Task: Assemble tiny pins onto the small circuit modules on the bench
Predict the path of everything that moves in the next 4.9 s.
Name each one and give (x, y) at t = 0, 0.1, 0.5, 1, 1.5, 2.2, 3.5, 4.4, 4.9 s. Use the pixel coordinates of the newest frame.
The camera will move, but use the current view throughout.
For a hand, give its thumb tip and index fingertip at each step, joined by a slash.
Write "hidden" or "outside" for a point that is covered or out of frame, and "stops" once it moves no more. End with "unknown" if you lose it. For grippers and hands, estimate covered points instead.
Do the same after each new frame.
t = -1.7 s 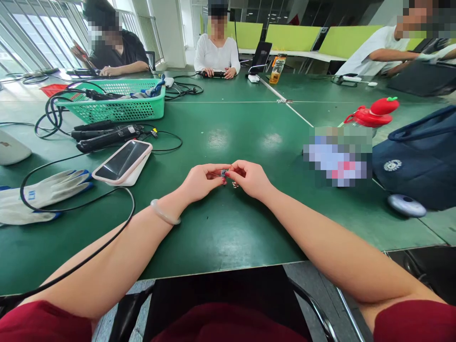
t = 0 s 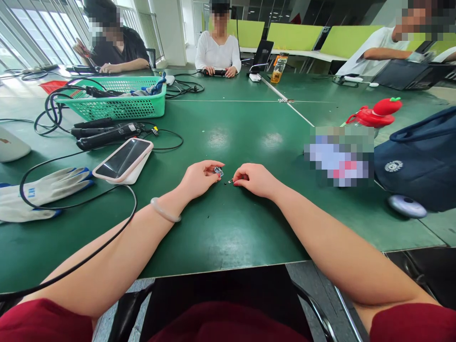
small blue circuit module: (219, 172) (219, 172) (222, 175) (224, 177) (224, 175) (226, 182) (224, 179) (220, 168) (223, 173)
left hand: (218, 177)/(223, 167) (219, 178)/(223, 167) (225, 179)/(222, 172) (231, 186)/(223, 176) (227, 182)/(221, 174) (229, 187)/(228, 181) (230, 186)/(225, 178) (224, 171)/(216, 168) (230, 178)/(220, 174)
right hand: (234, 182)/(234, 184) (234, 182)/(235, 185) (231, 174)/(232, 179) (227, 177)/(230, 179) (238, 177)/(232, 177) (233, 176)/(233, 181) (229, 177)/(226, 181) (224, 185)/(223, 186) (230, 170)/(230, 173)

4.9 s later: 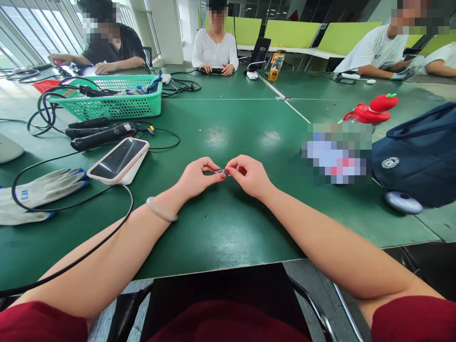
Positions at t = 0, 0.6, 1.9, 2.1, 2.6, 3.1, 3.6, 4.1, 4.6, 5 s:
left hand: (227, 177)/(217, 173) (224, 171)/(216, 169) (225, 179)/(218, 173) (226, 181)/(219, 174) (226, 184)/(219, 177) (226, 183)/(219, 176) (226, 173)/(223, 168) (185, 160)/(190, 156) (165, 160)/(164, 160) (163, 153)/(164, 153)
right hand: (227, 169)/(227, 173) (225, 172)/(221, 172) (233, 174)/(232, 177) (235, 175)/(236, 179) (231, 171)/(230, 176) (228, 173)/(225, 178) (222, 176)/(225, 174) (226, 170)/(230, 173) stops

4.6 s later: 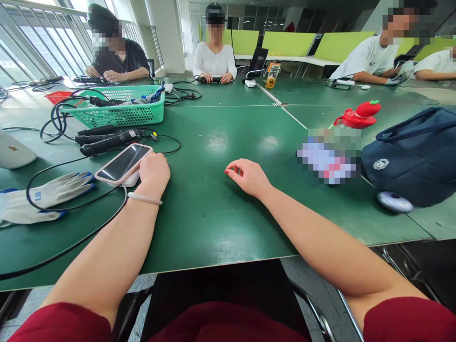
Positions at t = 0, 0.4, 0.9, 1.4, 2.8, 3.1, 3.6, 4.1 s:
left hand: (167, 163)/(166, 163) (166, 157)/(167, 157) (189, 160)/(195, 157) (183, 156)/(188, 155) (214, 173)/(219, 165) (221, 177)/(222, 168) (220, 178)/(224, 169) (215, 175)/(219, 170)

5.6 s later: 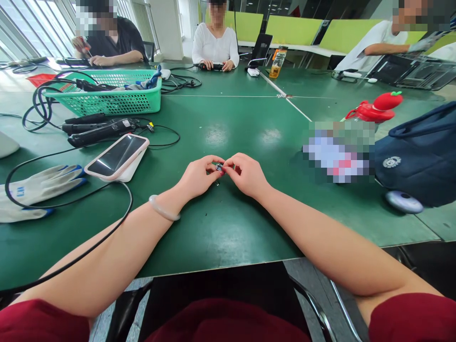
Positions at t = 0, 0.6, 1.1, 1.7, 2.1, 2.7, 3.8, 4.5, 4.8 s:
left hand: (223, 173)/(225, 165) (221, 169)/(218, 161) (219, 169)/(215, 163) (226, 170)/(217, 164) (227, 170)/(218, 165) (225, 166)/(218, 163) (227, 173)/(219, 167) (227, 172)/(220, 167) (222, 163)/(215, 160)
right hand: (224, 168)/(224, 171) (224, 170)/(223, 172) (221, 179)/(221, 182) (226, 166)/(224, 167) (228, 164)/(222, 163) (233, 163)/(219, 158) (232, 162)/(231, 166) (231, 163)/(226, 168) (217, 185)/(220, 183)

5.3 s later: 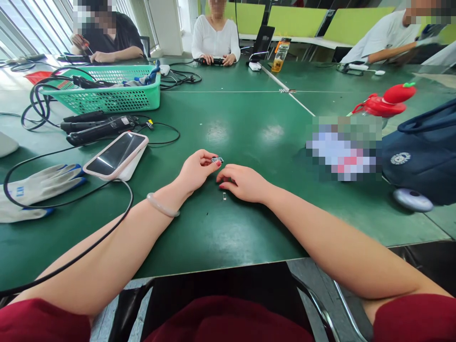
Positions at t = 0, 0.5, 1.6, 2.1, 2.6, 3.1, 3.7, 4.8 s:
small blue circuit module: (217, 160) (217, 161) (222, 171) (224, 171) (224, 167) (213, 163) hidden hidden
tiny metal pin: (224, 197) (225, 185) (227, 170) hidden hidden hidden hidden hidden
left hand: (224, 163)/(218, 159) (225, 164)/(218, 160) (230, 179)/(222, 171) (228, 178)/(223, 171) (228, 170)/(225, 164) (221, 166)/(222, 158) (160, 156)/(163, 152) (199, 156)/(202, 151)
right hand: (222, 185)/(219, 185) (229, 183)/(229, 187) (231, 168)/(229, 172) (231, 166)/(227, 170) (226, 171)/(228, 170) (221, 175)/(222, 171) (235, 162)/(232, 161) (225, 177)/(223, 171)

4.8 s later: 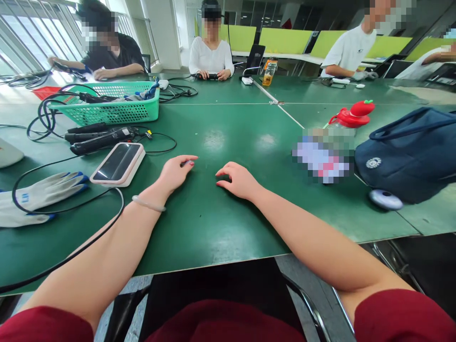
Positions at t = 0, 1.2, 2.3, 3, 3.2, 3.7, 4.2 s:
left hand: (194, 163)/(196, 158) (209, 171)/(215, 165) (215, 176)/(218, 166) (218, 178)/(221, 165) (218, 177)/(222, 165) (215, 176)/(220, 165) (214, 176)/(215, 171)
right hand: (218, 181)/(216, 176) (221, 174)/(218, 175) (220, 170)/(220, 171) (218, 171)/(220, 174) (220, 171)/(220, 175) (219, 173)/(219, 176) (222, 177)/(223, 180)

